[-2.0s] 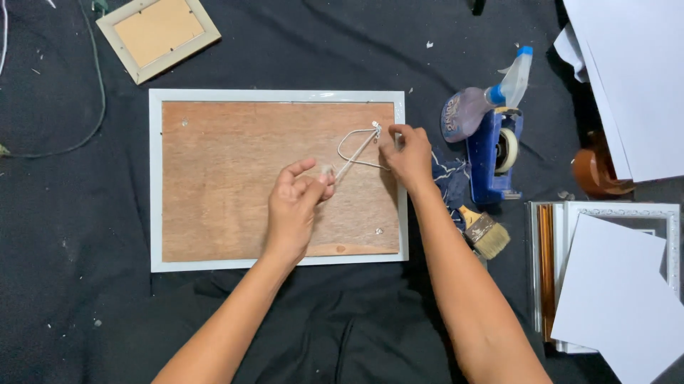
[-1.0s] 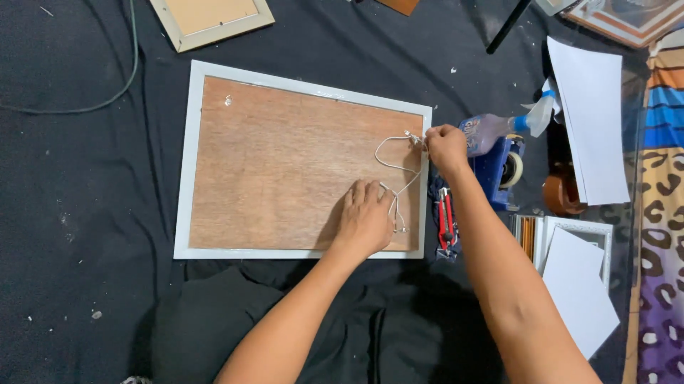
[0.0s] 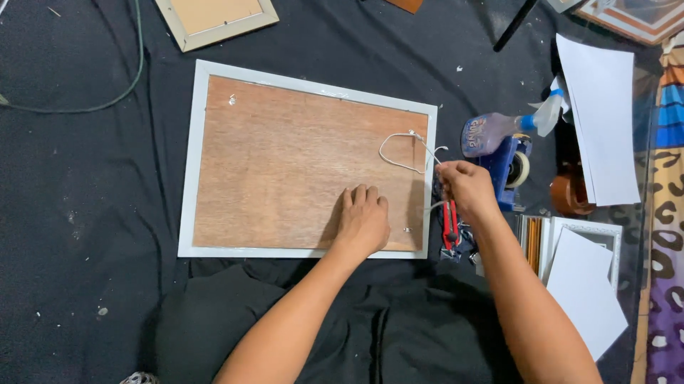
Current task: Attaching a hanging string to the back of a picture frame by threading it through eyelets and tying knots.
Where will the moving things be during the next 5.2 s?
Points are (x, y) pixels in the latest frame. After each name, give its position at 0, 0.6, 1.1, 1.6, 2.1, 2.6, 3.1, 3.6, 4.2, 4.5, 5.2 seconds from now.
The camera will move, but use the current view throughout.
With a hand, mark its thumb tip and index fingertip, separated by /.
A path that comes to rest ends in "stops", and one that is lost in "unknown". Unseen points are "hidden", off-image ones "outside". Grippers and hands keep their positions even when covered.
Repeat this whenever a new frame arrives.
white string: (410, 135) (416, 151) (419, 140) (423, 147) (415, 146) (420, 149) stops
left hand: (385, 225)/(380, 202) (407, 166)/(405, 161) (408, 143)/(403, 141) (414, 150)/(411, 143) (408, 152)/(397, 147) (416, 157)/(412, 149) (409, 158)/(400, 157) (412, 163)/(413, 153) (411, 151)/(411, 147) (419, 157)/(413, 146) (415, 151)/(407, 155)
right hand: (441, 167)/(439, 170) (406, 206)/(398, 206) (411, 201)/(407, 180) (412, 203)/(407, 185) (408, 207)/(403, 185) (409, 205)/(403, 188) (407, 205)/(402, 188) (408, 206)/(400, 190) (412, 205)/(404, 185) stops

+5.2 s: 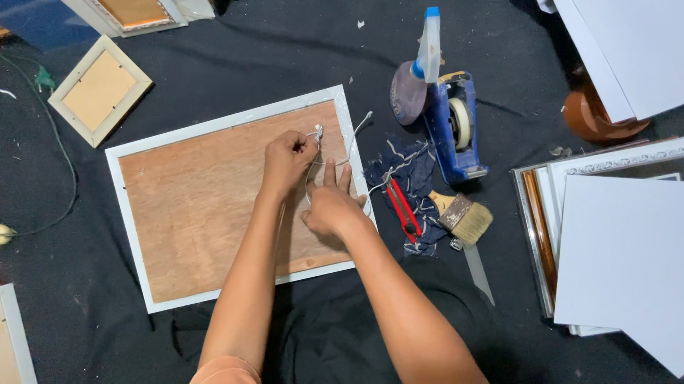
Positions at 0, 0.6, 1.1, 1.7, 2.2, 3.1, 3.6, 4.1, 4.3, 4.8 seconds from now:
left hand: (315, 144)/(311, 150) (305, 141)/(302, 146) (314, 144)/(313, 137) (311, 140)/(307, 138) (311, 144)/(309, 142) (321, 132)/(314, 135) (314, 132)/(310, 134) (314, 141)/(315, 145) (310, 136)/(311, 135) (321, 151)/(322, 142)
right hand: (305, 213)/(311, 186) (305, 212)/(311, 184) (306, 214)/(312, 191) (305, 214)/(313, 192) (308, 208)/(315, 192) (308, 211)/(315, 192) (307, 211)/(315, 188) (310, 210)/(317, 187) (314, 199)/(323, 172) (322, 180)/(326, 160)

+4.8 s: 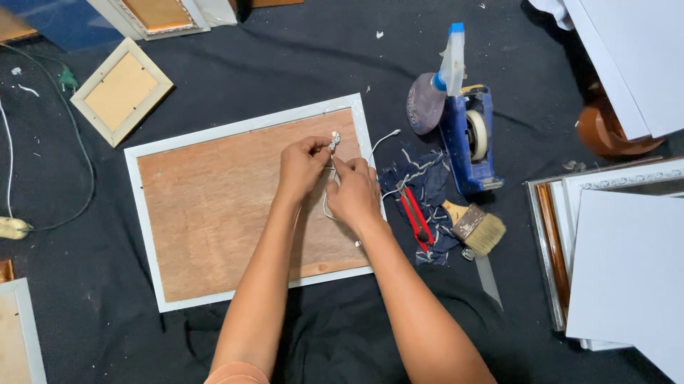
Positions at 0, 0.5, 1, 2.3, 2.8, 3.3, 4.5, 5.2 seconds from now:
left hand: (329, 153)/(331, 145) (334, 151)/(332, 140) (325, 152)/(325, 148) (336, 144)/(333, 147) (331, 152)/(331, 149) (331, 150)/(332, 149) (340, 153)/(341, 154) (340, 155)/(343, 155)
right hand: (331, 182)/(334, 163) (328, 187)/(333, 172) (326, 189)/(334, 162) (332, 185)/(339, 152) (331, 186)/(337, 154) (331, 186)/(340, 151) (350, 162)/(356, 162) (351, 157)/(354, 163)

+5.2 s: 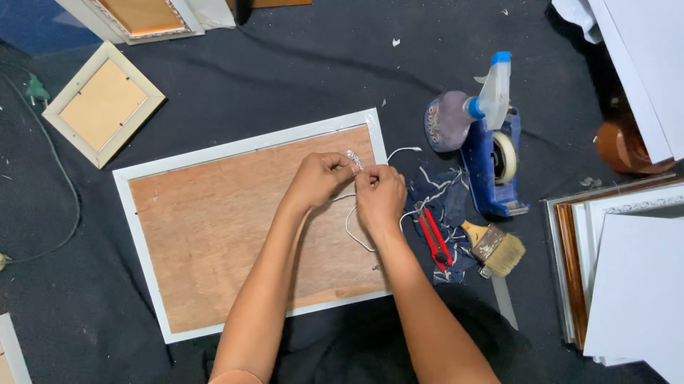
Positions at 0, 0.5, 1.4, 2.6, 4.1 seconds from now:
white string: (357, 164) (350, 170) (346, 201) (345, 160) (343, 164)
left hand: (352, 174)/(355, 172) (342, 163)/(340, 171) (270, 222)/(313, 186) (346, 166)/(342, 165) (338, 169)/(335, 171)
right hand: (362, 174)/(364, 179) (362, 175)/(362, 178) (356, 209)/(357, 175) (350, 222)/(357, 181) (351, 223)/(356, 182)

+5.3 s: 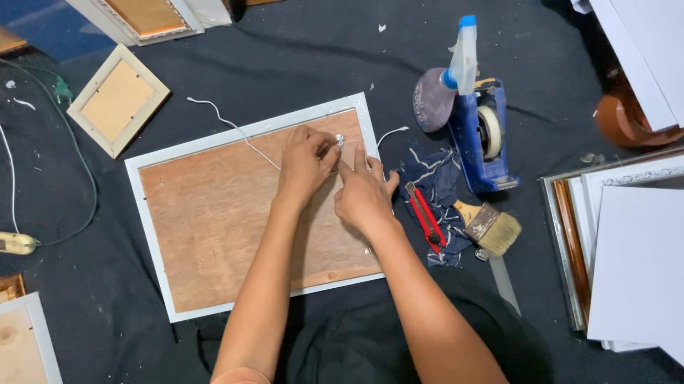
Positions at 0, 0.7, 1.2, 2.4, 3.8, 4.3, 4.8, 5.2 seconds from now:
white string: (333, 146) (335, 142) (335, 145) (335, 144) (332, 137) (334, 137) (327, 129) (331, 139)
left hand: (336, 149)/(334, 143) (339, 149)/(329, 149) (333, 153)/(324, 154) (329, 151)/(334, 145) (327, 133)/(329, 128) (327, 135)/(325, 127) (322, 135)/(315, 116) (342, 140)/(336, 140)

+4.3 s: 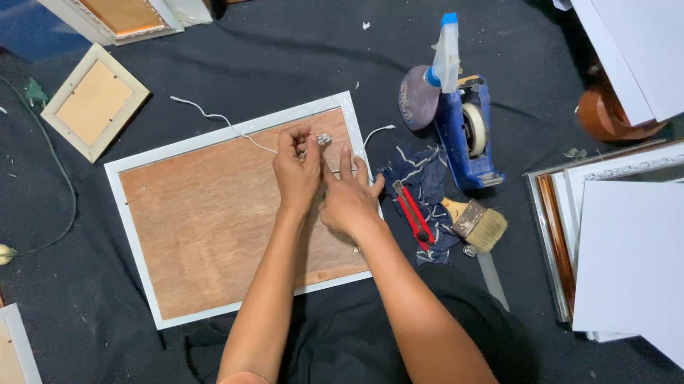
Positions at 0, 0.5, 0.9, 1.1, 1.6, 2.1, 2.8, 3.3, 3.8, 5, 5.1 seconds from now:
white string: (320, 140) (312, 132) (317, 142) (322, 143) (317, 134) (320, 136) (322, 137) (323, 139) (306, 143) (317, 138) (316, 140)
left hand: (312, 139)/(310, 130) (308, 139)/(300, 119) (328, 143)/(322, 143) (317, 139)/(319, 156) (202, 100)/(220, 126) (312, 141)/(311, 133) (309, 122)/(311, 144) (322, 137)/(326, 127) (249, 144)/(271, 132) (305, 114)/(310, 127) (296, 95)/(296, 110)
right hand: (325, 204)/(327, 164) (327, 203)/(327, 164) (326, 207)/(327, 167) (327, 206)/(328, 165) (328, 204)/(327, 164) (330, 206)/(328, 168) (329, 208)/(328, 168) (329, 207)/(327, 168) (332, 194)/(343, 165) stops

